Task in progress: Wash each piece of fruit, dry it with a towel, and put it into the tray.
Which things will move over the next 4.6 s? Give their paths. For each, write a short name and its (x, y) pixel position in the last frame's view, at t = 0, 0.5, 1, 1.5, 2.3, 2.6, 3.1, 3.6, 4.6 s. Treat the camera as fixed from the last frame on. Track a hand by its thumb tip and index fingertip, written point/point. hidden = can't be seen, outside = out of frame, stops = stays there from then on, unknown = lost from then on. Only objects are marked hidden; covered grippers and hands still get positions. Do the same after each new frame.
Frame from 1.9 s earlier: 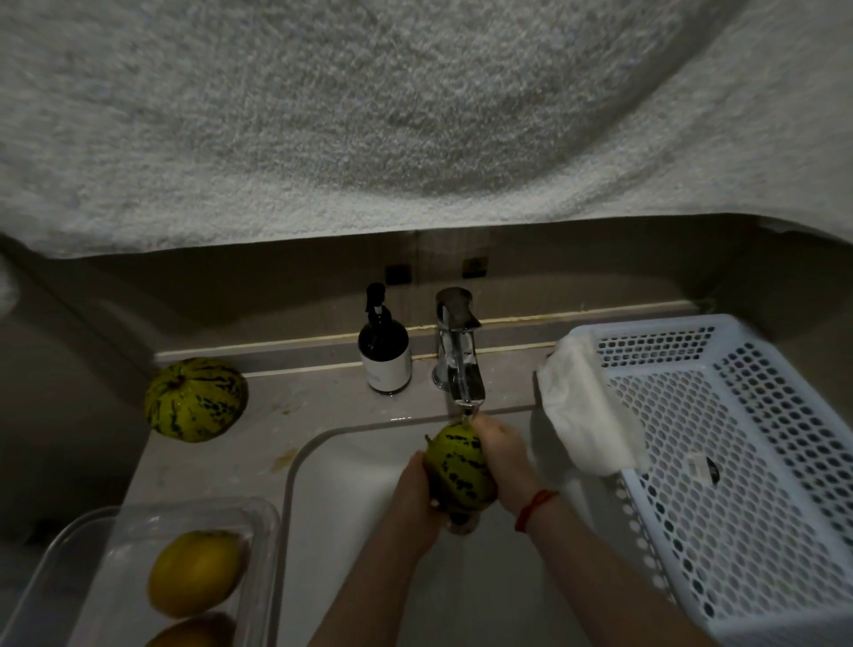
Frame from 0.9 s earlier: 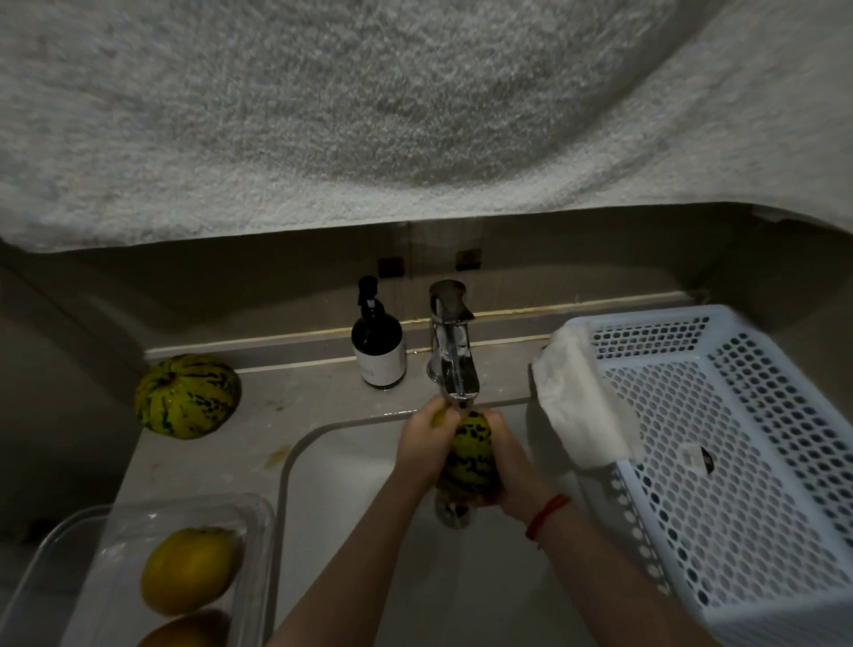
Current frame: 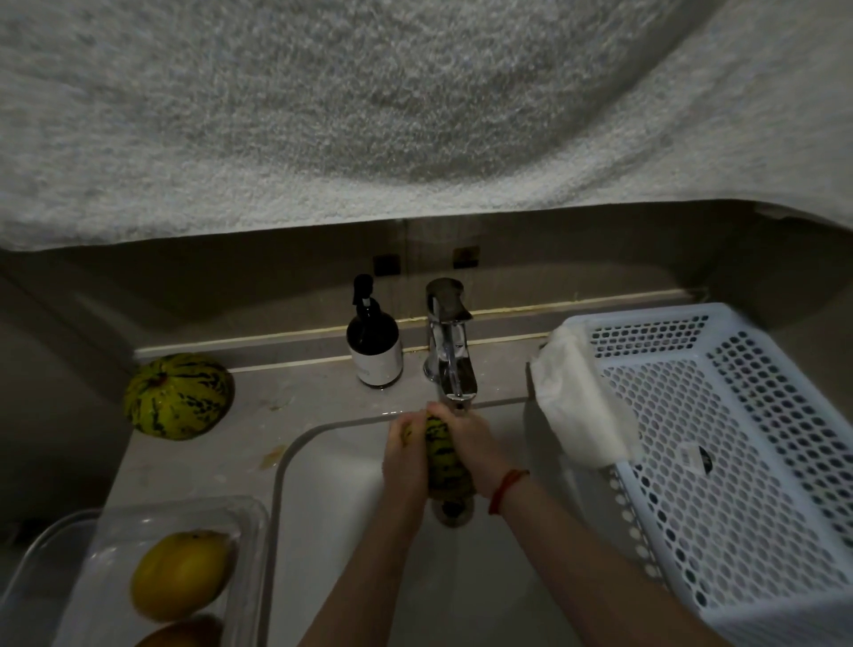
green striped melon: (441, 458) (444, 456) (469, 472) (484, 466) (451, 458) (442, 468) (453, 460) (447, 455) (455, 460)
left hand: (422, 412)/(435, 418) (422, 424)/(448, 436) (455, 418)/(470, 430) (480, 410)/(488, 421) (430, 421)/(461, 448) (431, 422)/(440, 425) (448, 412)/(446, 425) (417, 409)/(458, 427) (442, 415)/(448, 417)
right hand: (429, 403)/(424, 419) (434, 441)/(432, 409) (459, 436)/(458, 434) (479, 417)/(465, 444) (457, 410)/(443, 416) (435, 409)/(433, 430) (456, 414)/(442, 433) (469, 424)/(445, 435) (472, 445)/(439, 444)

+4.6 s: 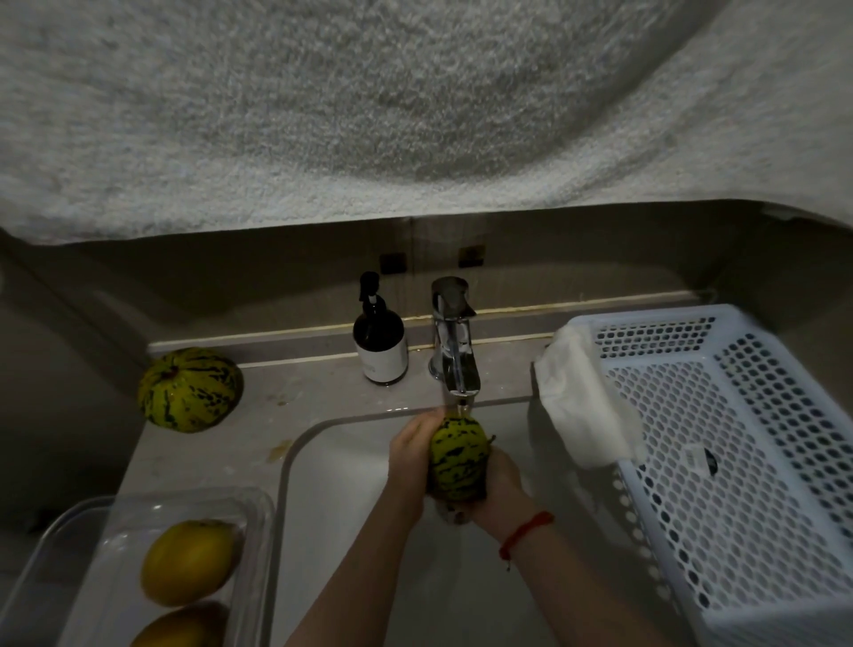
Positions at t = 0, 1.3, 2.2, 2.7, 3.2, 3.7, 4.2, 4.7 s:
green striped melon: (458, 458) (446, 434) (447, 461) (445, 450) (457, 448) stops
left hand: (446, 412)/(452, 415) (404, 421)/(450, 425) (446, 421)/(447, 417) (404, 421)/(445, 427) (433, 405)/(446, 424) (478, 438)/(462, 408) (422, 405)/(443, 419) (447, 412)/(442, 422)
right hand: (475, 443)/(443, 442) (490, 421)/(471, 434) (453, 452)/(473, 405) (456, 408)/(449, 412) (428, 435)/(443, 410) (484, 421)/(449, 428) (446, 427)/(453, 408) (458, 413)/(447, 402)

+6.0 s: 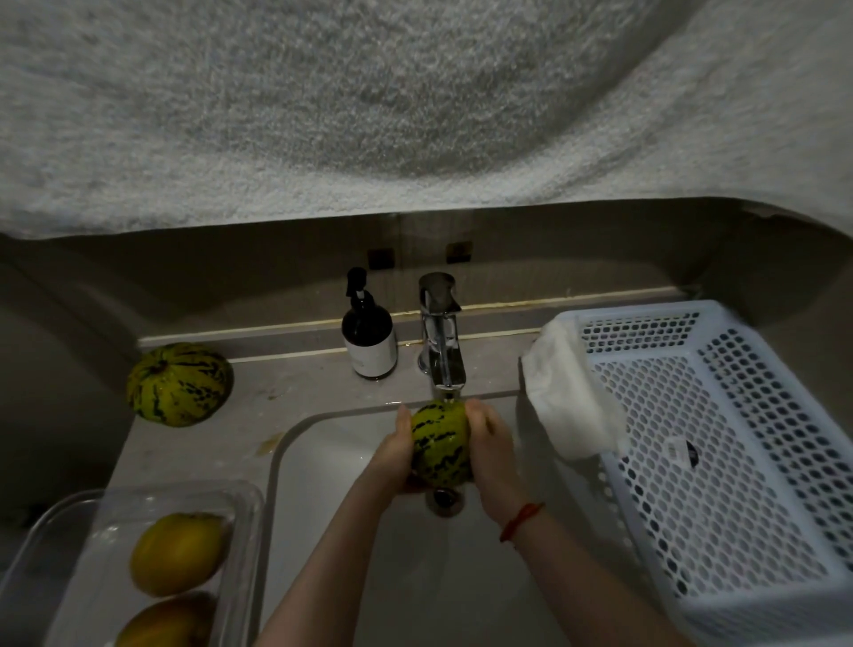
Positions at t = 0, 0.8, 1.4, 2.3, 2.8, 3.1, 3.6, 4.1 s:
left hand: (415, 403)/(446, 438) (412, 406)/(448, 421) (415, 414)/(462, 427) (431, 401)/(438, 412) (437, 414)/(473, 437) (440, 411)/(464, 427) (420, 408)/(450, 428) (422, 415)/(452, 436)
right hand: (465, 398)/(450, 404) (464, 396)/(447, 419) (452, 398)/(436, 409) (449, 399)/(435, 412) (451, 410)/(438, 428) (494, 314)/(481, 315) (446, 297)/(454, 323) (466, 313)/(479, 341)

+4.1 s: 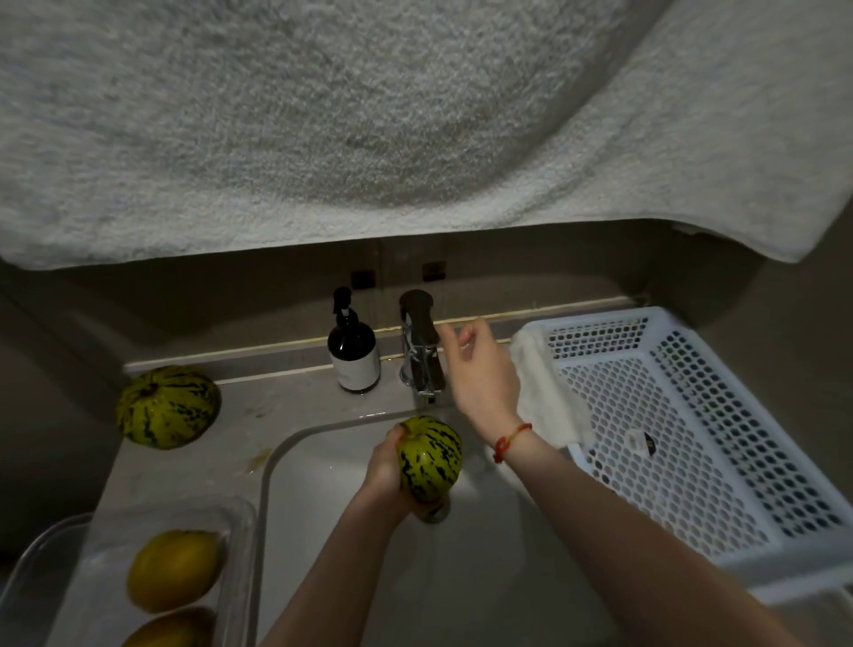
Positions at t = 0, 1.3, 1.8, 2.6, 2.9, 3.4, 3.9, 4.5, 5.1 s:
green striped melon: (429, 458) (425, 475) (424, 431) (382, 457) (415, 465) (425, 470) (432, 462) (493, 455) (437, 488)
small white cloth: (548, 388) (611, 362) (500, 491) (456, 514) (449, 494) (460, 513) (475, 492) (453, 517) (397, 534)
left hand: (406, 422)/(436, 440) (405, 438)/(431, 463) (385, 385)/(424, 384) (344, 419)/(396, 422) (395, 427)/(431, 430) (418, 434)/(462, 446) (427, 431)/(438, 413) (399, 496)/(426, 495) (392, 450)/(435, 476)
right hand: (443, 324)/(456, 349) (615, 263)/(593, 293) (493, 364)/(457, 392) (452, 475)/(445, 445) (425, 413)/(438, 394) (464, 410)/(426, 406) (480, 403)/(429, 409) (524, 433)/(468, 437) (451, 540)/(468, 406)

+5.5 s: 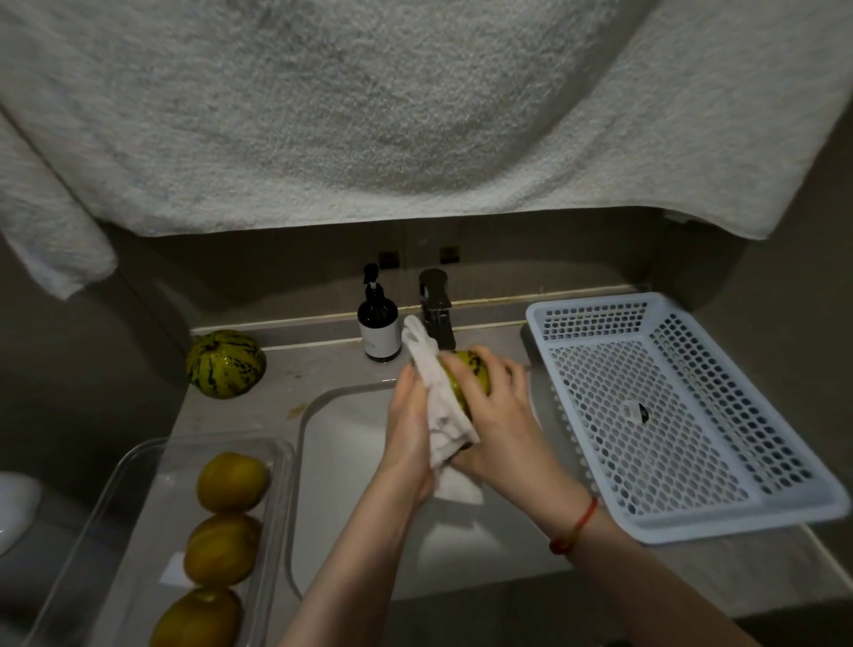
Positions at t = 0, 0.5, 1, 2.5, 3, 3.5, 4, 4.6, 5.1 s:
green striped melon: (465, 388) (475, 398) (463, 390) (451, 401) (467, 406) (465, 382) (462, 401) (463, 403) (484, 402)
small white cloth: (440, 407) (451, 370) (421, 398) (419, 404) (431, 397) (431, 395) (426, 432) (476, 469) (513, 364)
left hand: (429, 358)/(450, 359) (453, 347)/(456, 329) (411, 341)/(471, 361) (400, 362)/(450, 369) (412, 353)/(465, 375) (415, 357)/(438, 357) (411, 352)/(474, 377) (434, 389)/(479, 391) (424, 356)/(454, 347)
right hand: (429, 446)/(440, 348) (474, 376)/(464, 357) (443, 398)/(469, 337) (456, 386)/(463, 355) (438, 421)/(465, 364) (458, 381)/(473, 354) (439, 449)/(444, 357) (519, 357)/(495, 360) (496, 379)/(505, 336)

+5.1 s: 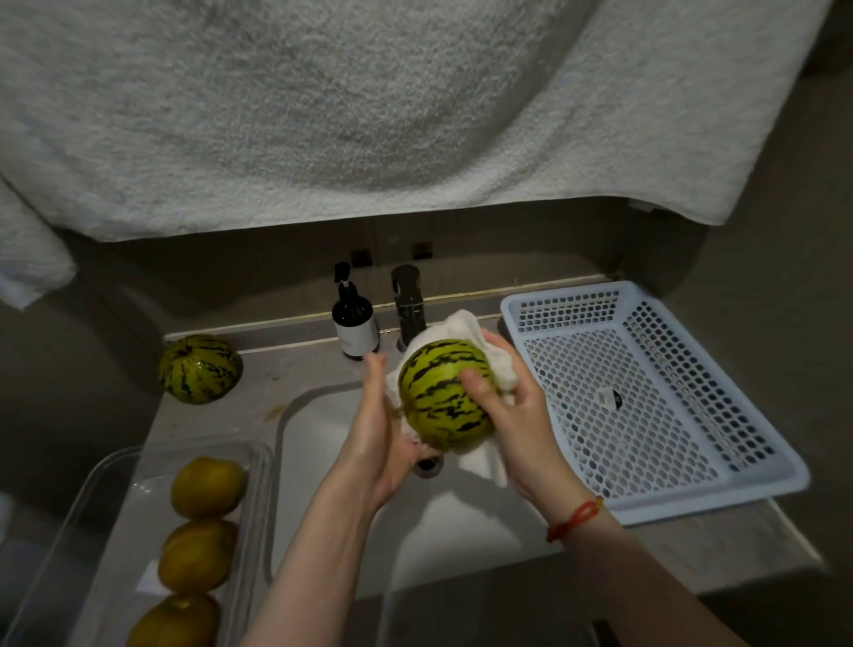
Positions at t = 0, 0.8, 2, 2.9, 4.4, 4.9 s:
green striped melon: (449, 394) (432, 400) (426, 402) (359, 419) (120, 515) (126, 508)
small white cloth: (477, 355) (504, 389) (524, 353) (522, 346) stops
left hand: (391, 351)/(421, 341) (390, 374)/(443, 383) (395, 382)/(439, 390) (322, 410)/(341, 396) (92, 514)/(71, 512) (88, 497)/(65, 497)
right hand: (459, 371)/(470, 328) (489, 350)/(479, 351) (535, 322)/(548, 344) (336, 461)/(366, 375) (102, 511)/(123, 465) (122, 487)/(136, 455)

